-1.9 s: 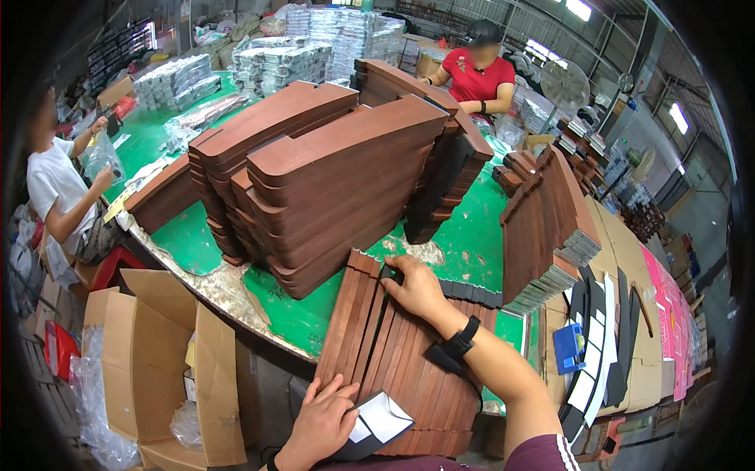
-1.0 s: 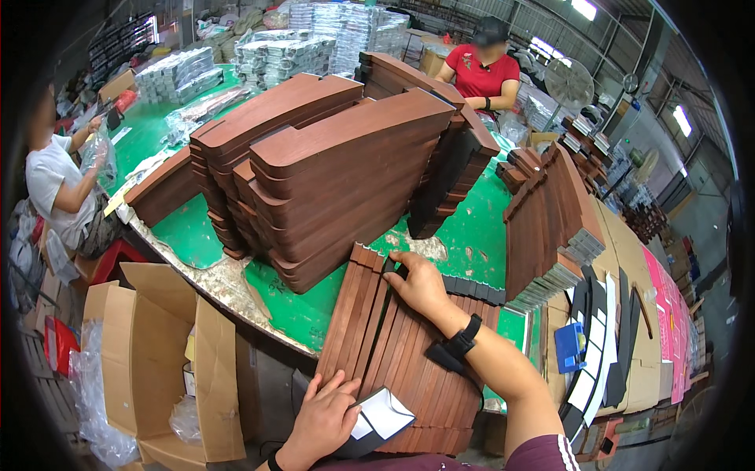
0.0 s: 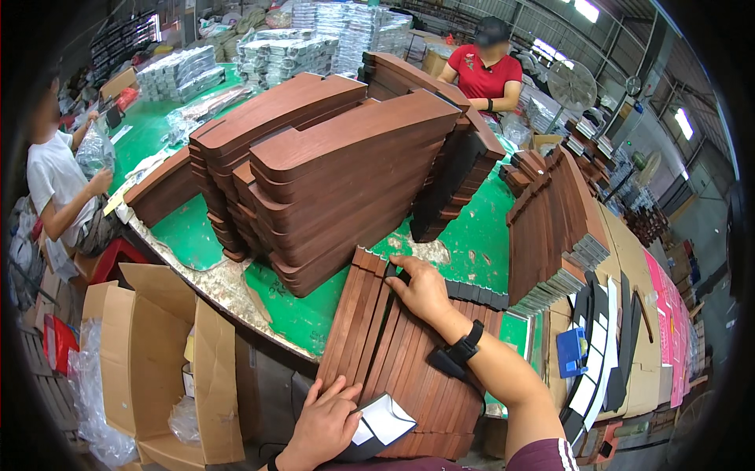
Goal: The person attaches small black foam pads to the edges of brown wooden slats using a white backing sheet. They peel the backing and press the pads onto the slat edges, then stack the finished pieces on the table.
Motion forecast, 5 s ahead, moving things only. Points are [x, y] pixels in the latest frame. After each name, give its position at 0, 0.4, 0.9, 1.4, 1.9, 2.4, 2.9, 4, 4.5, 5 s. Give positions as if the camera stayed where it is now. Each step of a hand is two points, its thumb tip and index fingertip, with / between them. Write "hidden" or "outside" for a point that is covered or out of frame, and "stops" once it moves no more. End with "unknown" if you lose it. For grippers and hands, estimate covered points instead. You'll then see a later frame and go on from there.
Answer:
black foam strip with white backing: [375, 429] [374, 426] [373, 425] [365, 422] [363, 417] [331, 403] [320, 402] [370, 429] stops
left hand: [359, 416]/[351, 412] [358, 413]/[351, 409] [356, 410]/[348, 406] [348, 407]/[340, 403] [337, 401]/[331, 399] [308, 368]/[309, 370] [299, 368]/[305, 375] [357, 412]/[348, 407] stops
right hand: [390, 281]/[393, 259] [387, 281]/[393, 247] [375, 293]/[386, 253] [388, 277]/[392, 252] [386, 280]/[384, 250] [374, 383]/[357, 370] [350, 411]/[346, 402] [399, 273]/[401, 248] [386, 277]/[389, 255] [386, 277]/[387, 254]

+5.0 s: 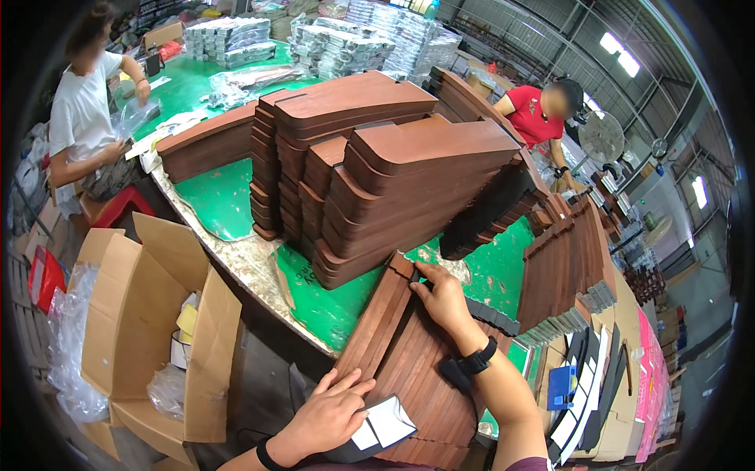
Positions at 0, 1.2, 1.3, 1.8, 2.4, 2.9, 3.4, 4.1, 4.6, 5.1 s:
black foam strip with white backing: [374, 431] [376, 431] [374, 430] [370, 417] [345, 395] [326, 387] [358, 403] [372, 427] stops
small black foam pad: hidden hidden hidden hidden hidden hidden [437, 273] [409, 269] stops
left hand: [366, 415]/[355, 411] [364, 414]/[357, 409] [364, 414]/[357, 408] [350, 404]/[344, 399] [324, 373]/[321, 375] [303, 355]/[305, 360] [335, 388]/[327, 385] [359, 410]/[353, 402] stops
right hand: [412, 286]/[418, 264] [412, 285]/[420, 268] [411, 284]/[418, 268] [422, 284]/[425, 255] [402, 359]/[395, 340] [360, 413]/[359, 402] [418, 280]/[439, 271] [407, 280]/[410, 255] [407, 281]/[416, 256] [407, 279]/[415, 260]

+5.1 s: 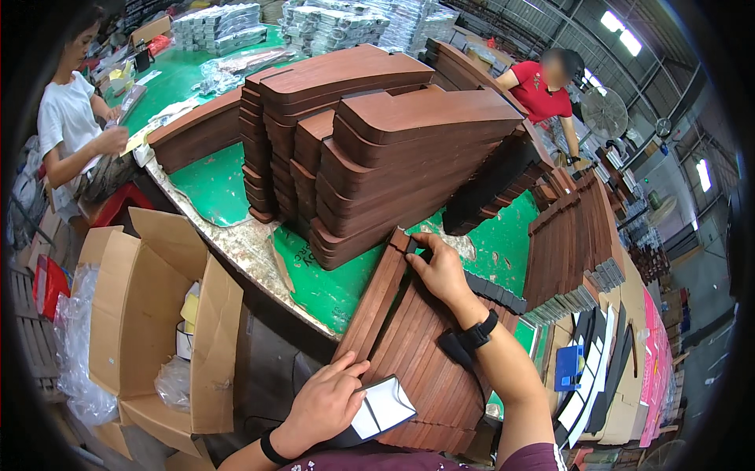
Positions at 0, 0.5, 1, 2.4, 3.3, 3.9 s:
black foam strip with white backing: [375, 412] [375, 413] [376, 413] [361, 394] [350, 379] [346, 368]
left hand: [363, 395]/[356, 388] [362, 395]/[356, 388] [361, 395]/[355, 388] [337, 378]/[329, 377] [320, 367]/[321, 377] [312, 361]/[325, 367]
right hand: [409, 257]/[417, 237] [409, 255]/[416, 235] [409, 257]/[414, 234] [408, 268]/[414, 235] [389, 357]/[372, 332] [336, 404]/[335, 385]

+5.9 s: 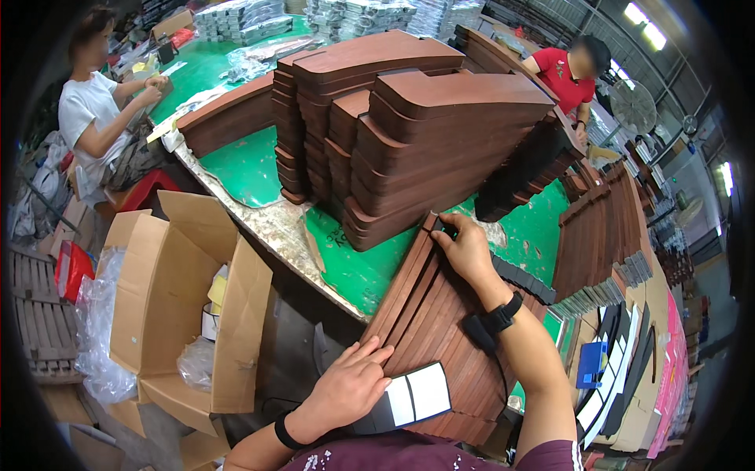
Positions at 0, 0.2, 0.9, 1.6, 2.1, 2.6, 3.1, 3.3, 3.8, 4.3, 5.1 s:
black foam strip with white backing: [401, 399] [403, 398] [403, 396] [404, 394] [405, 395] [406, 394] [391, 363] [369, 344] [357, 362] [370, 375] [394, 407]
small black foam pad: hidden hidden hidden hidden hidden hidden hidden hidden hidden [371, 376] [435, 222]
left hand: [389, 383]/[378, 379] [388, 382]/[378, 377] [389, 382]/[379, 376] [388, 381]/[380, 374] [389, 380]/[379, 374] [389, 378]/[380, 372] [354, 348]/[350, 350] [333, 333]/[333, 342] [349, 334]/[357, 323] [361, 345]/[360, 343] [385, 380]/[379, 378]
right hand: [436, 233]/[444, 215] [436, 233]/[445, 216] [433, 234]/[442, 217] [436, 237]/[444, 217] [435, 236]/[443, 218] [438, 237]/[444, 210] [441, 241]/[442, 213] [451, 245]/[450, 215] [365, 375]/[363, 353] [384, 378]/[390, 365] [433, 234]/[441, 214]

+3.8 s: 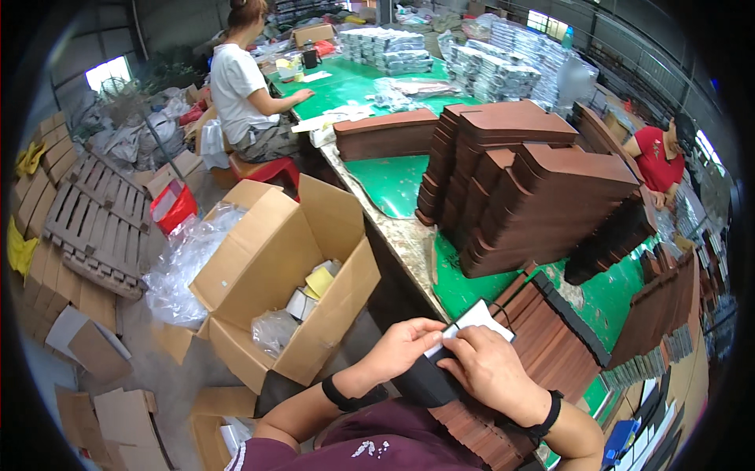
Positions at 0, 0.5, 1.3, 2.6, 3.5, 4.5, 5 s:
black foam strip with white backing: [439, 359] [438, 362] [453, 388] [462, 377] [466, 373] [471, 382] [479, 383]
small black foam pad: hidden [456, 362] [529, 270] [526, 270] [527, 269] [524, 271] [530, 268]
left hand: [439, 336]/[447, 331] [445, 349]/[444, 348] [449, 388]/[445, 386] [452, 381]/[448, 377] [454, 380]/[446, 376] [452, 377]/[444, 375] [425, 362]/[424, 359]
right hand: [444, 368]/[451, 348] [461, 371]/[472, 359] [525, 280]/[535, 265] [522, 280]/[533, 264] [523, 280]/[532, 265] [519, 281]/[528, 262] [554, 281]/[559, 263]

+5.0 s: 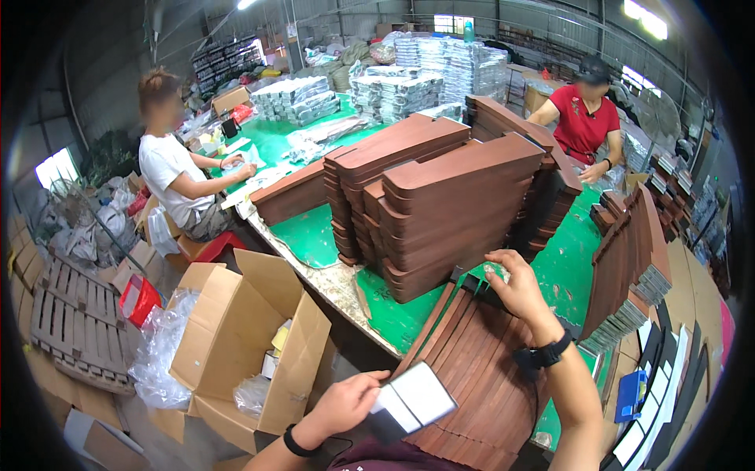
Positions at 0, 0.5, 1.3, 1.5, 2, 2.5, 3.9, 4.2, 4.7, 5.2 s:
black foam strip with white backing: [403, 405] [485, 365] [633, 394] [618, 399] [599, 393] [609, 375] stops
brown wooden slat: [425, 331] [425, 331] [409, 347] [406, 344] [407, 353] [409, 355] [401, 355] stops
left hand: [377, 391]/[377, 389] [374, 310]/[391, 308] [455, 297]/[444, 282] [448, 293]/[437, 280] [452, 291]/[442, 281] [459, 289]/[452, 276] [454, 288]/[449, 277] [451, 289]/[446, 280] [450, 287]/[438, 279] [448, 288]/[438, 282]
right hand: [487, 280]/[488, 260] [469, 465]/[462, 396] [694, 358]/[696, 347] [656, 361]/[670, 343] [618, 382]/[628, 356] [491, 346]/[492, 312] [461, 293]/[461, 269] [457, 293]/[461, 265] [459, 292]/[459, 272] [457, 290]/[457, 273]

